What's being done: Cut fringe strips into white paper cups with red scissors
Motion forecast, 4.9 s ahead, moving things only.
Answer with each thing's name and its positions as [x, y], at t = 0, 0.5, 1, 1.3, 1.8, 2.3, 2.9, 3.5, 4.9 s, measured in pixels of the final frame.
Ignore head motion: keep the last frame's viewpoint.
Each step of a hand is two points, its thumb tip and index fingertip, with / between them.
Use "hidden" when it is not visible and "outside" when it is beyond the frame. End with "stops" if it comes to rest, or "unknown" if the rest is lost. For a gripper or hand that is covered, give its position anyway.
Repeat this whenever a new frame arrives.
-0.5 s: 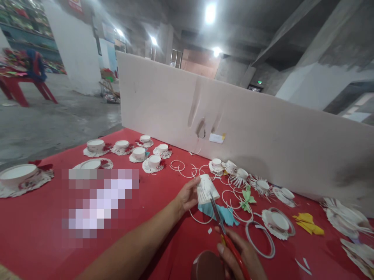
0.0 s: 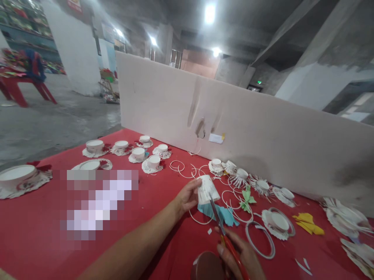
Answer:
white paper cup: [207, 190] [207, 190] [208, 191] [208, 191] [208, 194] [210, 198] [211, 200] [212, 201] [208, 192]
left hand: [202, 180]/[211, 179] [202, 181]/[210, 178] [203, 183]/[212, 180] [203, 184]/[212, 179] [204, 187]/[211, 180] [205, 191]/[212, 182] [206, 193]/[213, 182] [207, 195]/[214, 183] [203, 186]/[211, 179]

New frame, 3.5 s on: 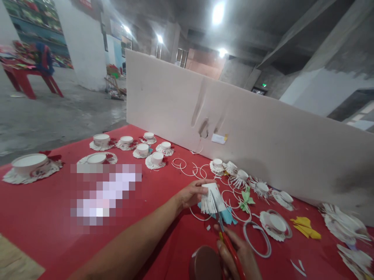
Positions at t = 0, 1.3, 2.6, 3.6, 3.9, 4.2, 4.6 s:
white paper cup: [212, 198] [209, 190] [212, 195] [214, 199] [213, 199] [212, 201] [214, 205]
red-handled scissors: [224, 233] hidden [231, 243] [232, 246] stops
left hand: [208, 192]/[215, 182] [205, 184]/[213, 178] [207, 189]/[215, 181] [207, 193]/[215, 183] [207, 194]/[215, 183] [206, 195]/[215, 185] [207, 199]/[216, 188]

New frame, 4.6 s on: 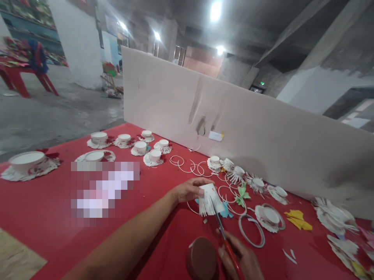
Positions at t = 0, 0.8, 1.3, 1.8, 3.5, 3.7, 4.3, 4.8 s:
red-handled scissors: [225, 239] [224, 238] [224, 237] [230, 241] [230, 243] stops
left hand: [203, 194]/[212, 184] [204, 199]/[215, 188] [206, 195]/[215, 186] [202, 184]/[211, 177] [204, 188]/[213, 181] stops
right hand: [220, 246]/[217, 231] [219, 245]/[216, 231] [219, 246]/[218, 234] [227, 256]/[223, 238] [225, 253]/[223, 240] [225, 256]/[222, 240] stops

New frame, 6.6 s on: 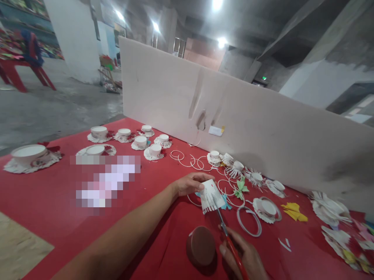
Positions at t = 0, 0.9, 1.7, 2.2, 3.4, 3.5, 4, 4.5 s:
white paper cup: hidden [212, 198] [210, 188] [209, 185] [210, 189] stops

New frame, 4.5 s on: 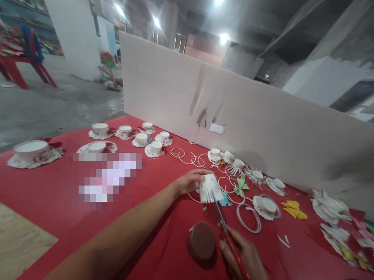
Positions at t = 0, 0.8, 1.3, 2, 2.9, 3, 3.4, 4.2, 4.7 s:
white paper cup: [210, 188] [212, 192] [212, 194] [213, 198] [209, 186] [209, 186] [210, 189] [210, 189] [210, 192]
left hand: [205, 179]/[213, 174] [205, 183]/[213, 176] [205, 185]/[214, 178] [208, 188]/[216, 181] [204, 177]/[210, 171] [205, 178]/[211, 172] [207, 181]/[213, 175] [206, 181]/[212, 175] [206, 184]/[213, 177]

